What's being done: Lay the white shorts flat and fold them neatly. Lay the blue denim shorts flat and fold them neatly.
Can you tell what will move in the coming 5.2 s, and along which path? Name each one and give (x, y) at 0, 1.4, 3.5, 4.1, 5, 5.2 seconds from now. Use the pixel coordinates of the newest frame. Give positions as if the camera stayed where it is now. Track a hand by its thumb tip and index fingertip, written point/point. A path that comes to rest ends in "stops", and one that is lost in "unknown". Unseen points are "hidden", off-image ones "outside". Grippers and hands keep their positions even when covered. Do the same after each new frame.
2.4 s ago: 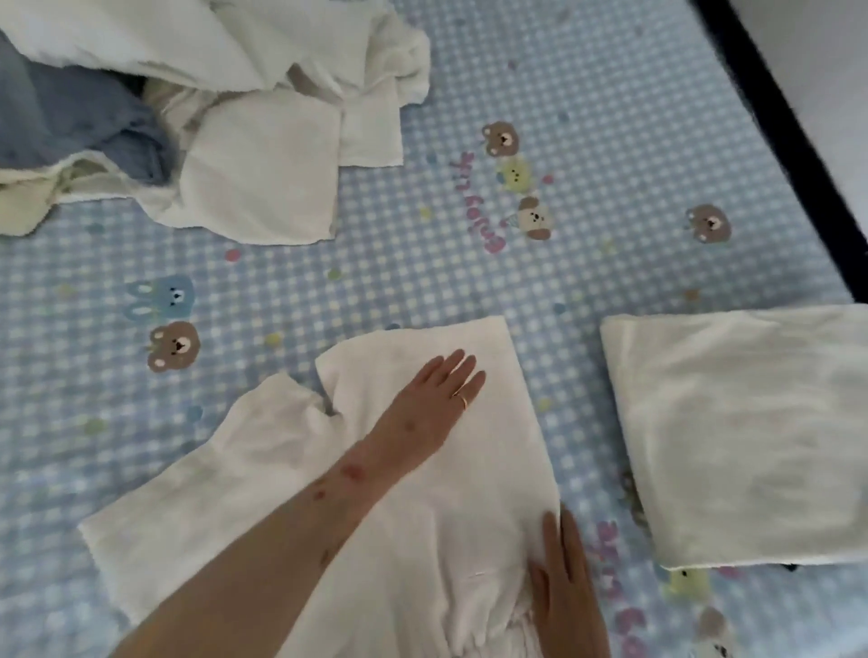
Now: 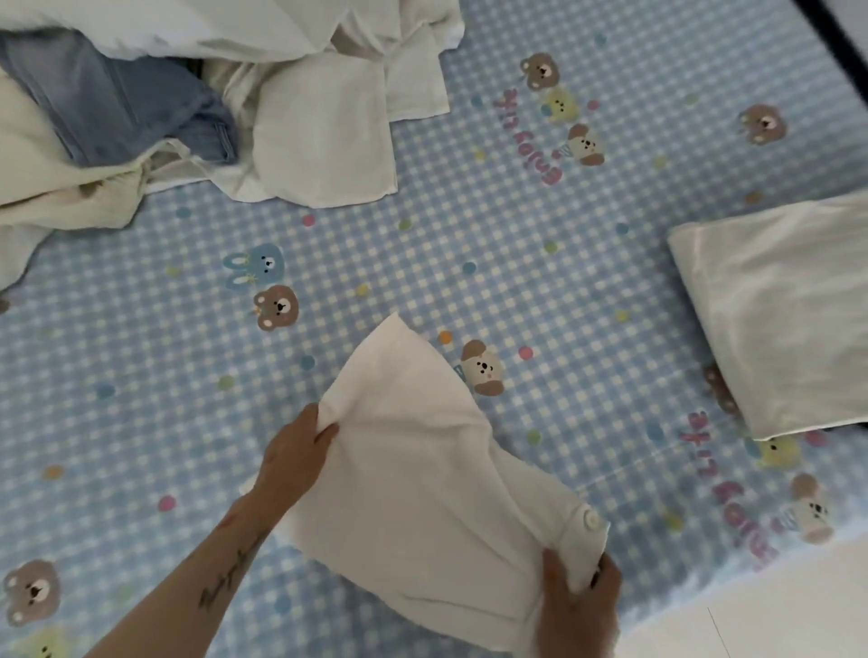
white shorts: (434, 502) (712, 287) stops
blue denim shorts: (122, 106) hidden (108, 104) (260, 250) (311, 479) (308, 465)
left hand: (332, 420)/(320, 417) (819, 297)/(752, 276) (203, 342)/(198, 329) (306, 394)/(224, 377) (269, 619)/(297, 636) (277, 608)/(262, 535)
right hand: (528, 538)/(582, 543) outside (161, 115)/(161, 122) (357, 346)/(324, 320) (382, 473)/(376, 449) (396, 346)/(406, 312)

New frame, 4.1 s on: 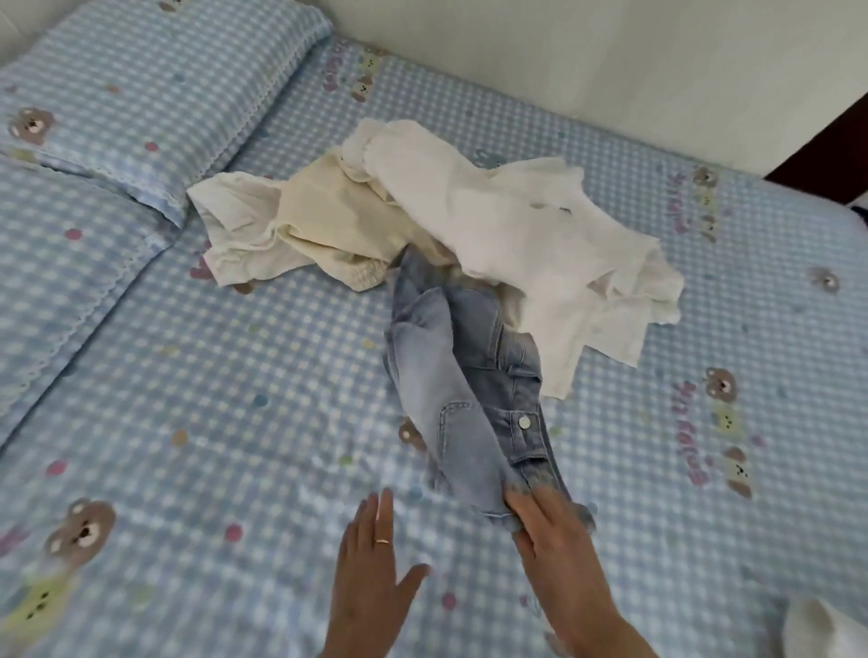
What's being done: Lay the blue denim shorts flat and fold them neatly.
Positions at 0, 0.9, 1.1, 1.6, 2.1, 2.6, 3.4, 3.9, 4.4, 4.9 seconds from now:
blue denim shorts: (468, 400) (365, 613) (364, 592) (447, 577) (448, 572) (450, 572) (428, 576) (429, 572) (420, 565) (438, 568)
left hand: (428, 546)/(378, 480) outside outside/(292, 643) (407, 463)/(391, 431) (364, 460)/(356, 453) (320, 572)/(292, 564) outside/(224, 657) outside/(222, 653) outside (325, 580)/(314, 539)
right hand: (509, 549)/(503, 512) outside/(447, 644) (510, 547)/(532, 518) (613, 579)/(615, 589) (516, 517)/(525, 491) (369, 505)/(382, 458) (352, 471)/(361, 470) (352, 483)/(354, 478) (331, 482)/(343, 462) (365, 516)/(390, 487)

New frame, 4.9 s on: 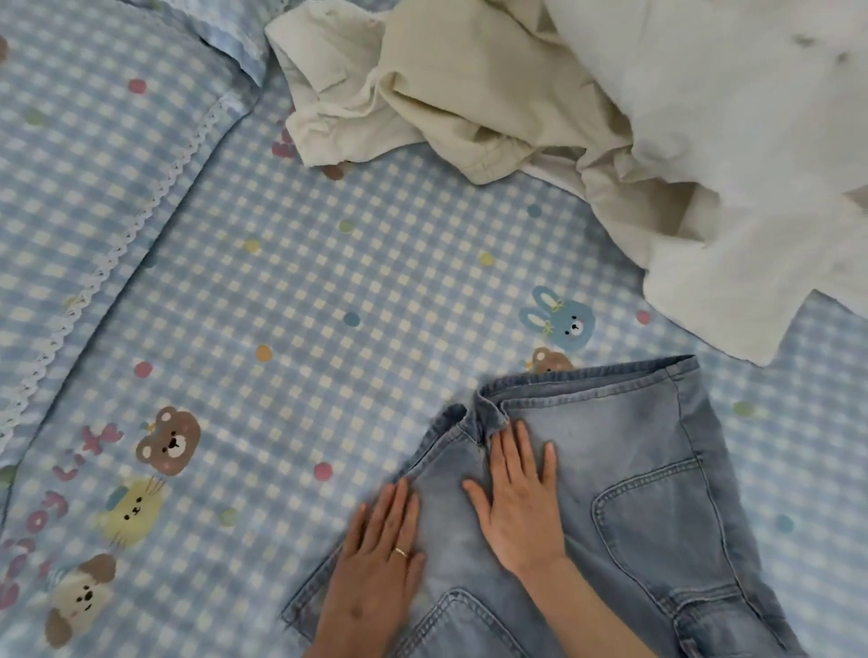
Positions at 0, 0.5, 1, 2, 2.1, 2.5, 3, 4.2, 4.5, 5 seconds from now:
blue denim shorts: (549, 549) (549, 549) (587, 557) (595, 575) (607, 590) (539, 560) (540, 579) (526, 576) (526, 576) (503, 606)
left hand: (419, 542)/(408, 490) (537, 434)/(528, 384) (679, 399)/(690, 365) (663, 351)/(673, 351) (653, 353)/(669, 335) (330, 636)/(333, 573) (300, 599)/(296, 618) (522, 494)/(514, 428) (629, 450)/(690, 432) (564, 462)/(544, 442)
right hand: (467, 475)/(496, 441) (671, 534)/(693, 497) (764, 645)/(769, 617) outside/(800, 638) outside outside outside (580, 629)/(608, 584) (756, 638)/(794, 612) outside

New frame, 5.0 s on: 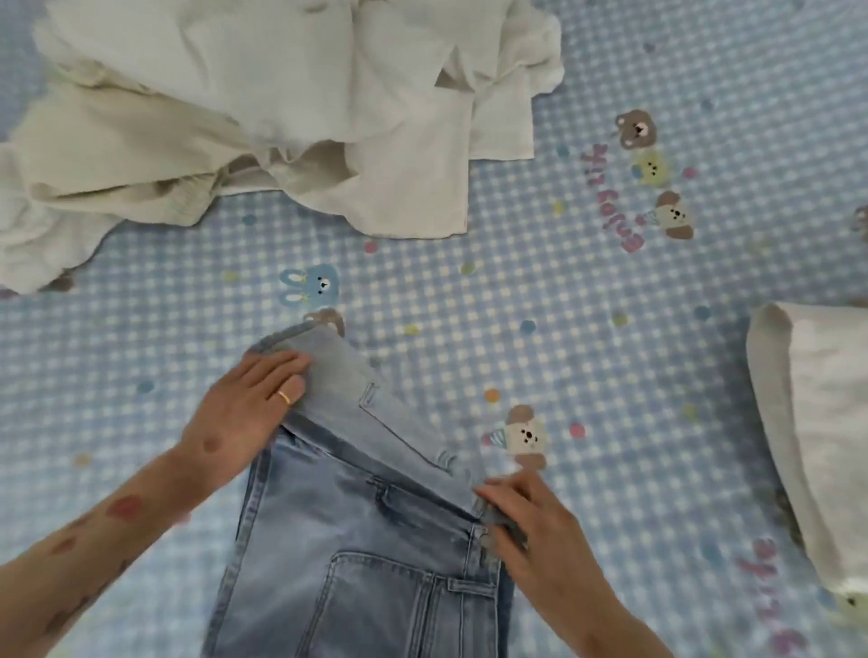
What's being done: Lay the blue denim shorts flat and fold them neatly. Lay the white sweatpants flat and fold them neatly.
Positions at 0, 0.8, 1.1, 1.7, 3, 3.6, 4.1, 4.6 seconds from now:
blue denim shorts: (373, 509) (354, 557) (354, 557) (370, 553) outside (802, 343) stops
left hand: (297, 382)/(290, 379) (334, 515)/(331, 464) (326, 474)/(310, 428) (271, 560)/(254, 570) (812, 475)/(767, 460) outside/(834, 400) (743, 430)/(700, 386) (286, 418)/(243, 391)
right hand: (482, 524)/(465, 493) (392, 559)/(403, 513) (405, 540)/(412, 494) (447, 611)/(519, 584) outside outside outside (468, 263)/(463, 229)

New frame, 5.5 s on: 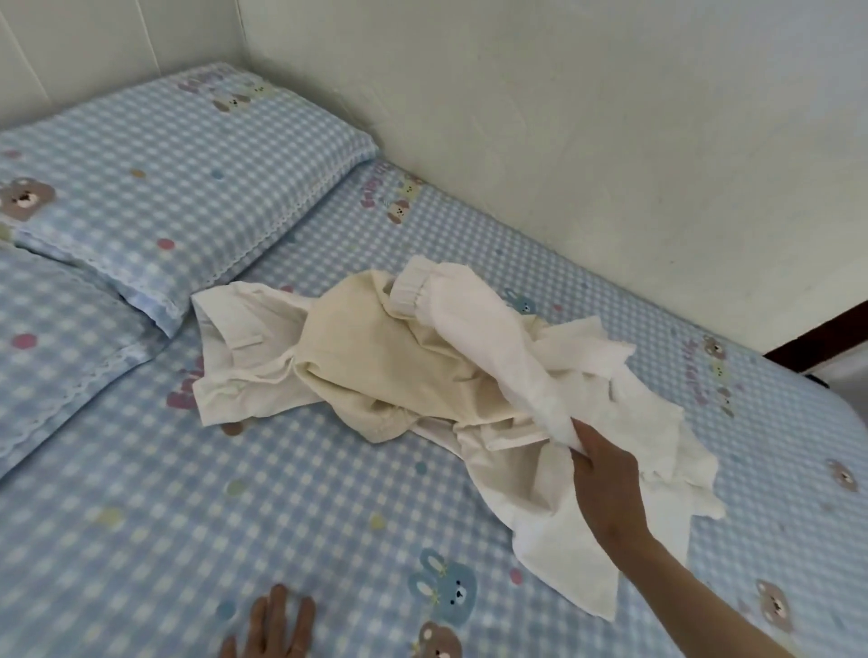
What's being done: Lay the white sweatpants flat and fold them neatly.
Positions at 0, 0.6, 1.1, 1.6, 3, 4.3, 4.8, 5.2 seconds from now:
white sweatpants: (542, 380) hidden hidden outside hidden hidden hidden hidden

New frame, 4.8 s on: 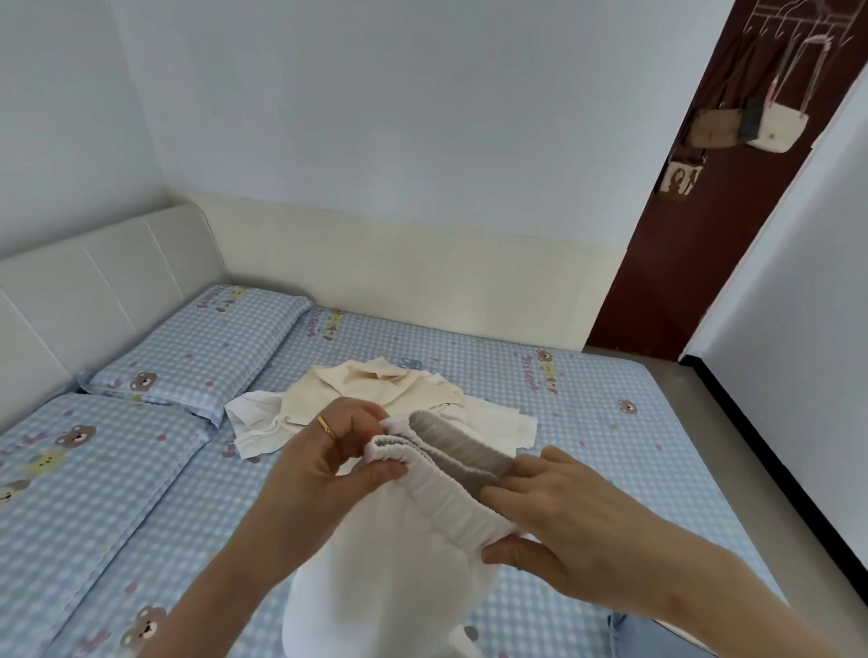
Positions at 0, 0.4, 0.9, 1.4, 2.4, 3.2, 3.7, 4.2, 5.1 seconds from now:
white sweatpants: (393, 570) (407, 564) (428, 536) (339, 469) (171, 330) (338, 567) (388, 605) (381, 617) (381, 617)
left hand: (410, 471)/(386, 451) (398, 481)/(373, 462) (391, 449)/(366, 426) (214, 356)/(206, 347) outside (481, 564)/(464, 556) unknown
right hand: (471, 553)/(476, 527) (485, 529)/(503, 510) (500, 475)/(515, 470) (302, 340)/(294, 301) (145, 112)/(158, 90) (501, 488)/(505, 484) outside outside (315, 657)/(324, 627)

